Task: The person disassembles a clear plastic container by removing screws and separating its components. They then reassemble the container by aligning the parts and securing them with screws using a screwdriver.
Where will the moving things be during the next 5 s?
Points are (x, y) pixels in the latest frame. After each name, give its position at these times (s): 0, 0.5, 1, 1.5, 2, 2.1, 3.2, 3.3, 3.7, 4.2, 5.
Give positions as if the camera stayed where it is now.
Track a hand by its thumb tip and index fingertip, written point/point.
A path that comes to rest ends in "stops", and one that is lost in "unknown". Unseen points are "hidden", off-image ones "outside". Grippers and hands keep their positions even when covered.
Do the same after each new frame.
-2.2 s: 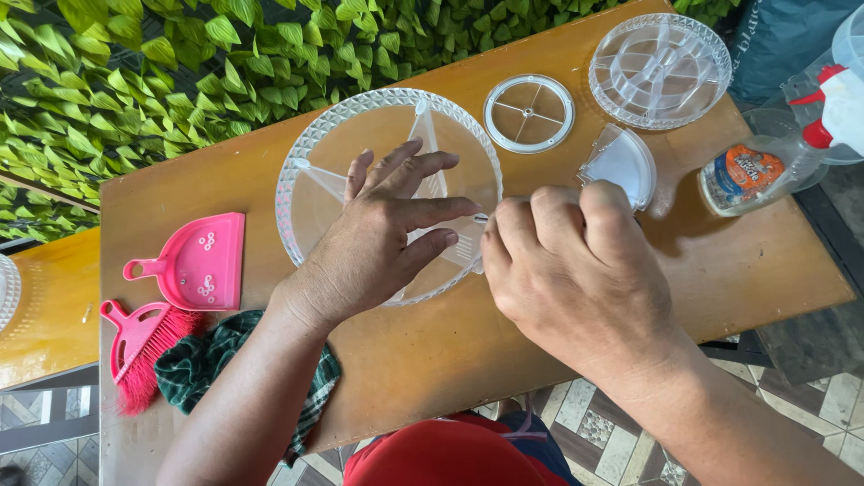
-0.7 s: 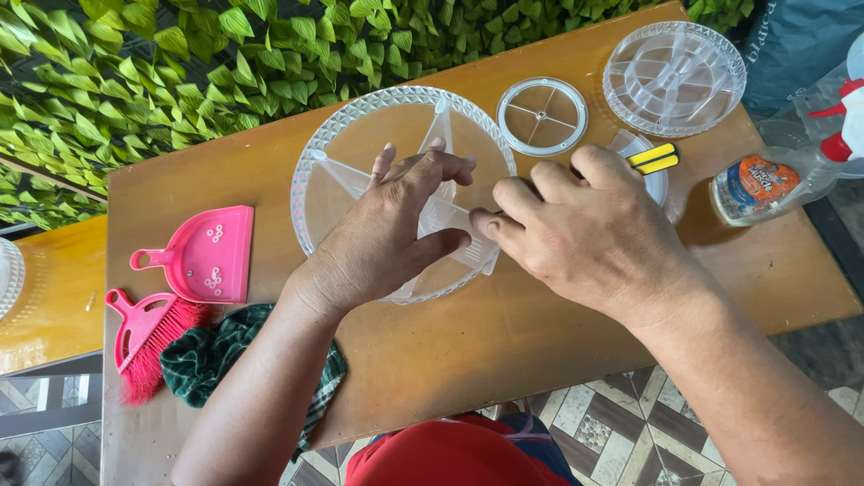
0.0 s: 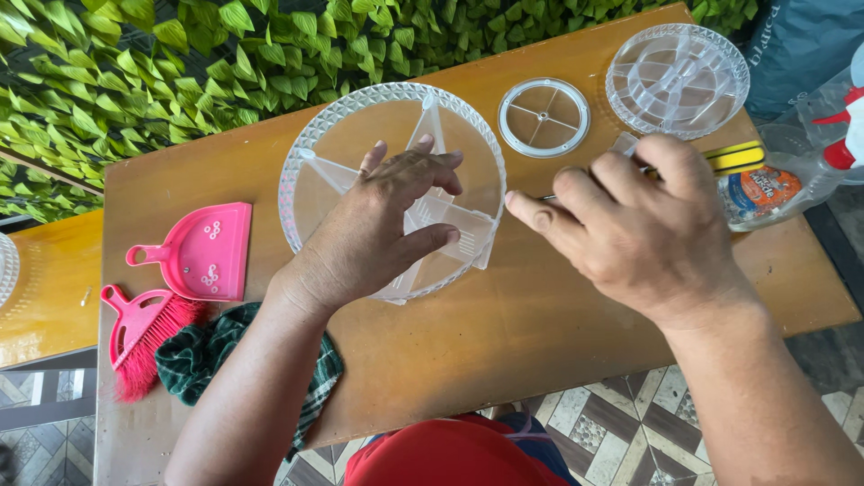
clear plastic round organizer with cross dividers: (394, 193) (380, 208) (380, 208) (380, 208) (380, 208) (380, 208) (402, 172) (397, 172) (396, 183) (395, 188) (401, 199)
yellow and black screwdriver: (661, 171) (341, 366) (292, 321) (269, 300) (282, 305) (295, 320) (500, 143) (493, 127) (459, 129) (518, 247) (593, 205)
small white ring washer: hidden (329, 367) (233, 323) hidden hidden hidden hidden hidden hidden hidden hidden
left hand: (454, 240)/(455, 189) (304, 324)/(304, 309) (243, 334)/(235, 320) (166, 289)/(162, 266) (166, 278)/(156, 260) (171, 273)/(163, 257) (342, 254)/(336, 233) (364, 268)/(356, 248) (389, 283)/(374, 264) (398, 290)/(384, 242) (317, 235)/(308, 211)
right hand: (542, 197)/(536, 194) (386, 366)/(334, 346) (259, 338)/(222, 318) (266, 299)/(257, 286) (269, 309)/(264, 296) (279, 324)/(275, 312) (472, 147)/(475, 129) (453, 131)/(454, 112) (426, 133)/(417, 117) (481, 226)/(484, 209) (584, 211)/(576, 206)

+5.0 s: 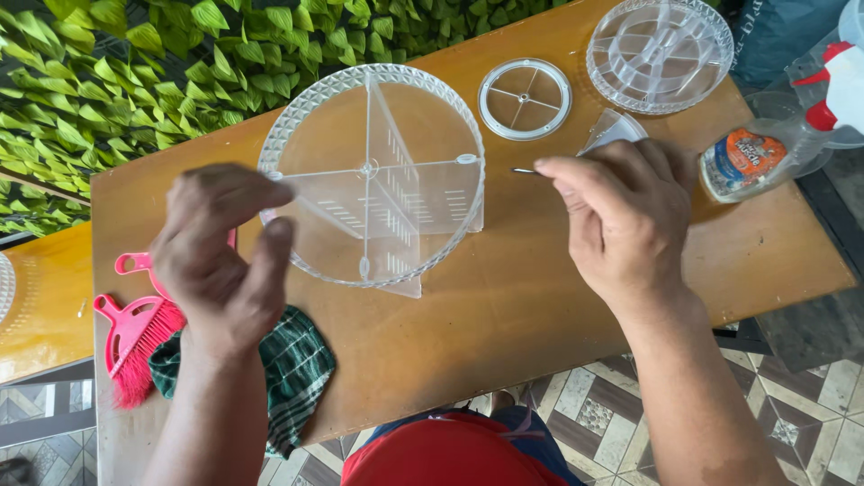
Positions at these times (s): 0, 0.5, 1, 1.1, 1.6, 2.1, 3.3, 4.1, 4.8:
yellow and black screwdriver: (574, 175) (581, 111) (569, 101) (563, 91) (565, 85) (576, 119) (598, 141) hidden hidden
small white ring washer: hidden hidden hidden hidden hidden hidden (483, 157) (192, 314) hidden
left hand: (287, 223)/(277, 199) (431, 215)/(443, 158) (430, 217)/(443, 161) (429, 217)/(441, 161) (427, 217)/(439, 159) (428, 218)/(438, 159) (429, 225)/(425, 174) (196, 321)/(187, 312) (150, 287)/(147, 272)
right hand: (565, 183)/(556, 177) (496, 133)/(511, 144) (494, 137)/(506, 150) (492, 133)/(499, 144) (472, 136)/(488, 138) (505, 147)/(475, 147) (534, 138)/(492, 153) (236, 332)/(192, 309) (248, 302)/(232, 287)

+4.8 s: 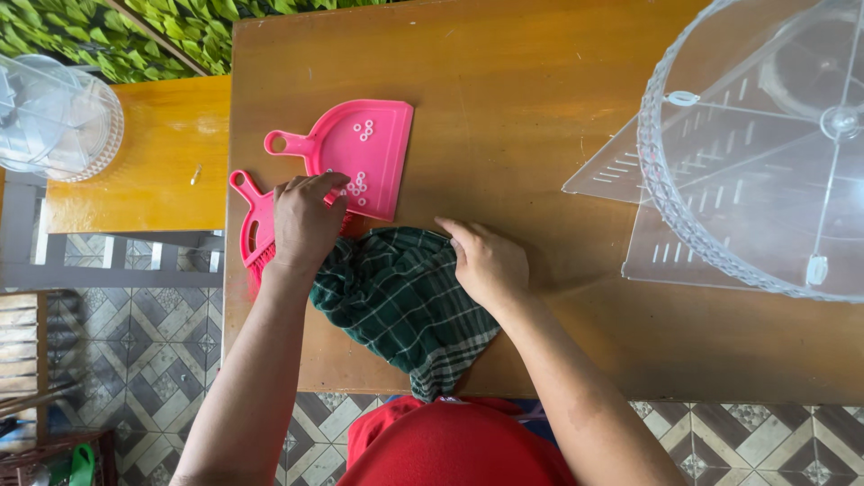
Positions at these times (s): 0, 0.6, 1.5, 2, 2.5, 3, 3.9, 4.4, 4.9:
clear plastic round organizer with cross dividers: (790, 149) (790, 149) (795, 162) (825, 104) (805, 110) (805, 110) (773, 116) (758, 118) (746, 126)
yellow and black screwdriver: hidden hidden (798, 338) outside outside outside outside outside outside
left hand: (344, 198)/(345, 179) (364, 171)/(359, 156) (646, 169)/(657, 161) (714, 232)/(706, 203) (594, 223)/(608, 178) outside outside outside outside
right hand: (454, 241)/(440, 220) (519, 282)/(512, 264) (746, 300)/(816, 261) (847, 186)/outside outside outside outside outside outside

